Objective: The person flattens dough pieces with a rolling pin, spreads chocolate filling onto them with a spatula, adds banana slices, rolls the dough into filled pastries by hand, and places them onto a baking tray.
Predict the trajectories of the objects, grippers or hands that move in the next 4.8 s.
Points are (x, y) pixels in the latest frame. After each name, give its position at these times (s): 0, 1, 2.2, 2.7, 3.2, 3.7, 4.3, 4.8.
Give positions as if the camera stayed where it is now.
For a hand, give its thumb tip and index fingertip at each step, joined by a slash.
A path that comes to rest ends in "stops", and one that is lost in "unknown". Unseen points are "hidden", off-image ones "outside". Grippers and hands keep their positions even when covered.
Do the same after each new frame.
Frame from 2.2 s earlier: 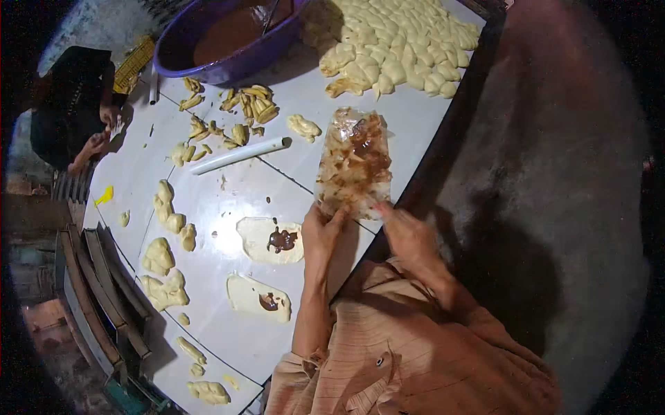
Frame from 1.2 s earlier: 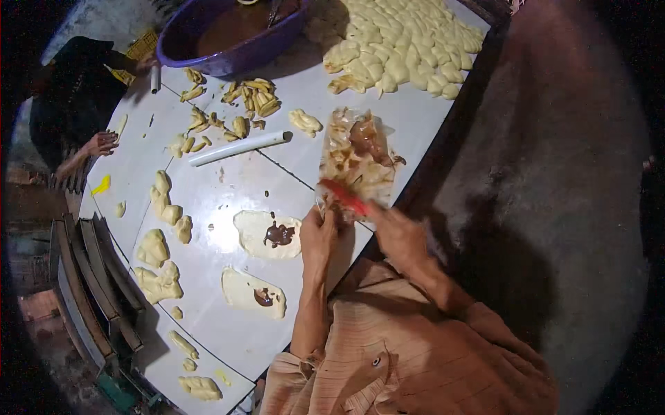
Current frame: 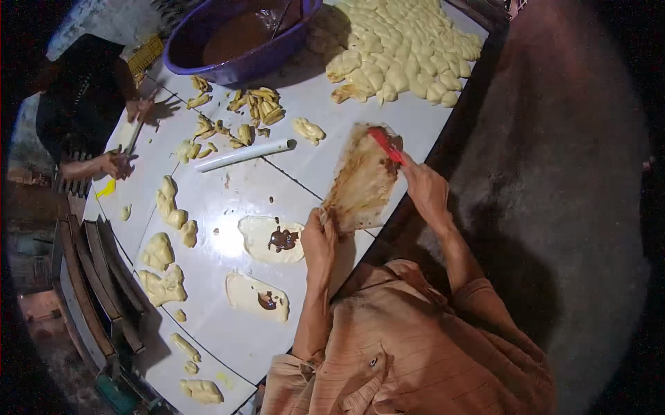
chocolate-smeared clear plastic bag: (362, 178) (359, 184) (344, 196) (347, 192) (339, 192) (332, 194) (342, 195) (336, 199)
red spatula: (394, 154) (403, 167) (350, 226) (369, 193) (399, 171) (403, 165) (378, 158) (388, 147)
left hand: (327, 212)/(325, 215) (325, 223)/(326, 222) (311, 241)/(315, 236) (319, 234)/(326, 229) (314, 236)/(319, 229) (313, 244)/(319, 238) (316, 241)/(322, 239) (308, 252)/(312, 248)
right hand: (407, 167)/(404, 152) (408, 181)/(408, 167) (374, 228)/(369, 213) (385, 206)/(380, 193) (410, 187)/(409, 173) (409, 185)/(408, 172) (385, 176)/(383, 160) (398, 165)/(398, 150)

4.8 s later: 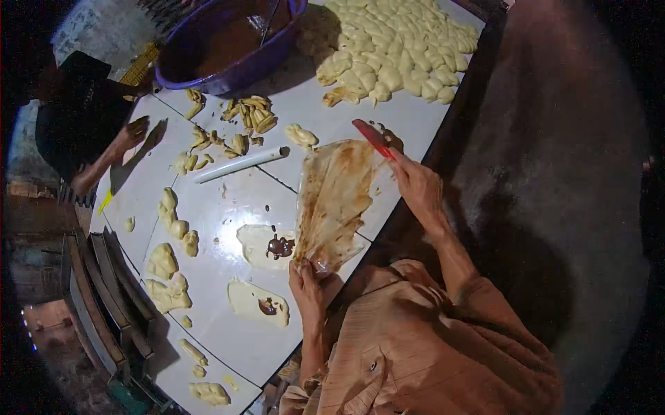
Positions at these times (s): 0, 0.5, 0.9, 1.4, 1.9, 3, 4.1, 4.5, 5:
chocolate-smeared clear plastic bag: (334, 202) (310, 184) (307, 169) (301, 168) (287, 167) stops
red spatula: (382, 148) (410, 157) (412, 120) (389, 135) (398, 115) (387, 134) (411, 109) (394, 158) (402, 153)
left hand: (306, 258)/(311, 253) (263, 225)/(260, 215) (268, 206)/(246, 191) (267, 223)/(247, 189) (410, 199)/(362, 179) (390, 159)/(343, 124) (329, 149)/(299, 111) (309, 148)/(281, 113) (325, 160)/(287, 127)
right hand: (394, 167)/(394, 151) (427, 165)/(425, 153) (428, 130)/(422, 131) (409, 128)/(406, 125) (415, 120)/(418, 119) (399, 140)/(397, 159) (415, 114)/(421, 112) (403, 157)/(410, 153) (410, 151)/(418, 150)

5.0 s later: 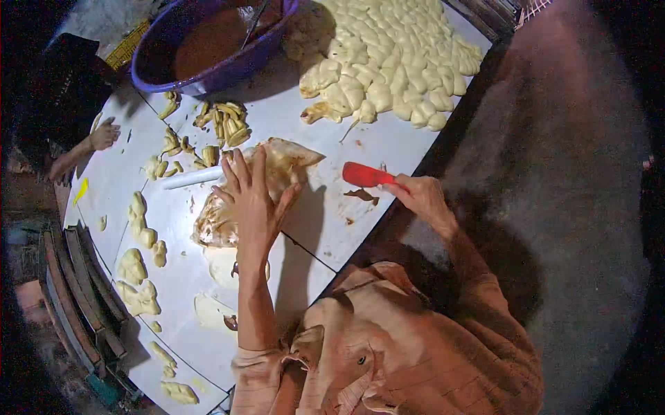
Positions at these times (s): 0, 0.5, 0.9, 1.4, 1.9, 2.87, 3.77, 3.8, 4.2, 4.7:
red spatula: (380, 178) (371, 184) (367, 189) (388, 186) (384, 205) (251, 40) (362, 190) (369, 176) (357, 202) (383, 213)
left hand: (297, 182)/(260, 144) (301, 208)/(273, 174) (317, 212)/(299, 175) (326, 226)/(317, 186) (364, 220)/(337, 188) (224, 85)/(208, 49) (281, 222)/(263, 178) (279, 223)/(262, 180) (273, 249)/(253, 210) (322, 246)/(304, 209)
right hand: (390, 178)/(399, 177) (380, 181)/(390, 176) (382, 186)/(390, 183) (395, 198)/(401, 201) (383, 219)/(389, 225) (269, 49)/(270, 42) (368, 201)/(377, 198) (372, 189)/(381, 186) (371, 201)/(381, 197) (383, 226)/(390, 231)

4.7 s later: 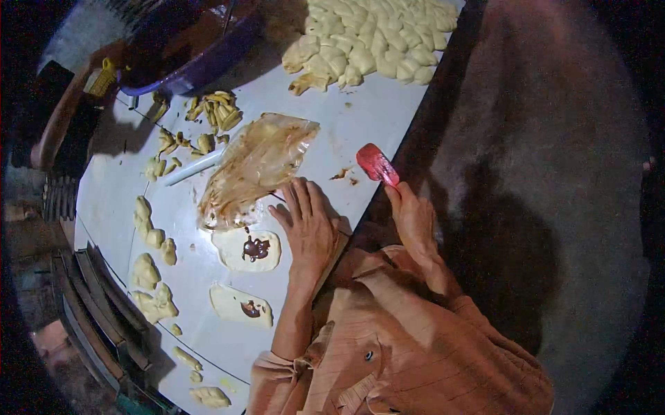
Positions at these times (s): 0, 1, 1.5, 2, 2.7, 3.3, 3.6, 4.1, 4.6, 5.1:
chocolate-smeared clear plastic bag: (255, 169) (255, 169) (269, 141) (269, 98) (263, 110) (248, 107) stops
red spatula: (387, 173) (231, 6) (330, 33) (332, 44) (318, 101) (367, 91) (350, 140) (368, 160) (234, 43) (271, 65)
left hand: (330, 216)/(306, 182) (239, 181)/(206, 163) (234, 134)/(231, 137) (245, 93)/(224, 82) (235, 102)/(232, 97) (228, 152)/(203, 136) (239, 229)/(210, 221) (243, 321)/(220, 316) (270, 305)/(243, 299) (256, 260)/(249, 240)
right hand: (389, 186)/(397, 191) (265, 19)/(252, 9) (352, 48)/(344, 38) (355, 64)/(351, 56) (352, 119)/(345, 108) (388, 115)/(387, 111) (378, 146)/(385, 145) (389, 149)/(402, 151) (283, 34)/(256, 27) (301, 62)/(302, 67)

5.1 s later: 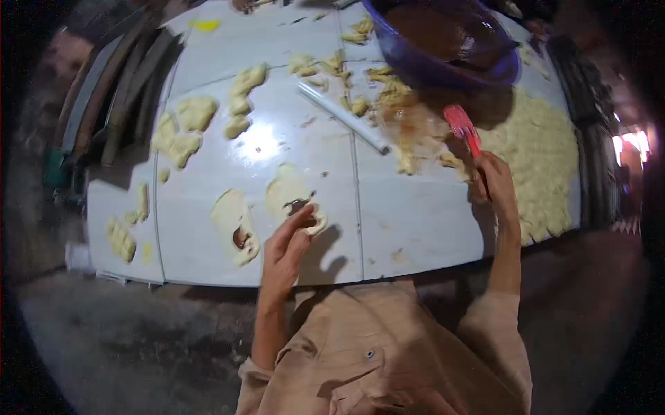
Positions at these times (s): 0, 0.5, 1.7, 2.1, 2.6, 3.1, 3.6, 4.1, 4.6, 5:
red spatula: (470, 138) (446, 147) (427, 165) stops
banana slice: hidden hidden hidden hidden hidden hidden hidden (317, 207) (304, 219) (310, 215)
left hand: (305, 229)/(311, 206) (344, 284)/(379, 244) (286, 216)/(268, 183) (283, 227)/(263, 191) (286, 244)/(268, 213) (290, 240)/(274, 210) (282, 243)/(264, 215) (307, 248)/(301, 237) (309, 242)/(303, 237) (307, 241)/(304, 236)
right hand: (477, 153)/(471, 154) (440, 176)/(444, 160) (352, 141)/(354, 130) (413, 119)/(416, 119) (410, 97)/(420, 95) (397, 90)/(399, 88) (416, 91)/(421, 87) (320, 210)/(321, 200) (314, 218)/(307, 213) (332, 228)/(325, 217)

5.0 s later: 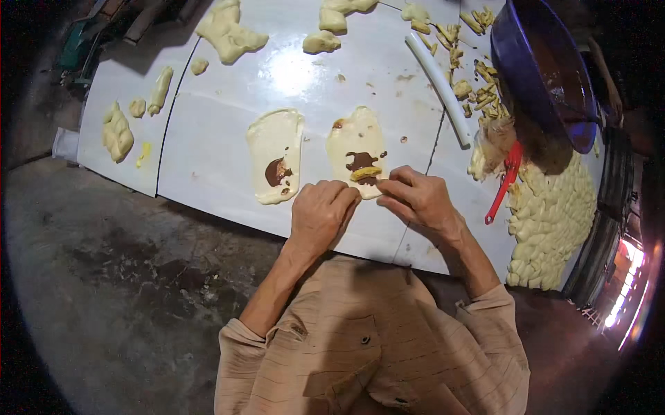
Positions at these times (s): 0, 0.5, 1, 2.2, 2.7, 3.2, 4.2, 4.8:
flattened dough piece with chocolate filling: (356, 153) (357, 146) (357, 144) (357, 138) (358, 130) (357, 128) (358, 107) (377, 174)
left hand: (352, 200)/(352, 193) (325, 165)/(324, 155) (351, 174)/(345, 160) (346, 162)/(344, 144) (339, 153)/(341, 138) (336, 138)/(337, 123) (339, 110)/(339, 99) (340, 180)/(347, 154)
right hand: (385, 197)/(382, 183) (393, 154)/(390, 144) (379, 167)/(385, 158) (379, 149)/(384, 140) (386, 142)/(383, 127) (378, 134)/(374, 117) (373, 112)/(374, 101) (481, 121)/(481, 115)

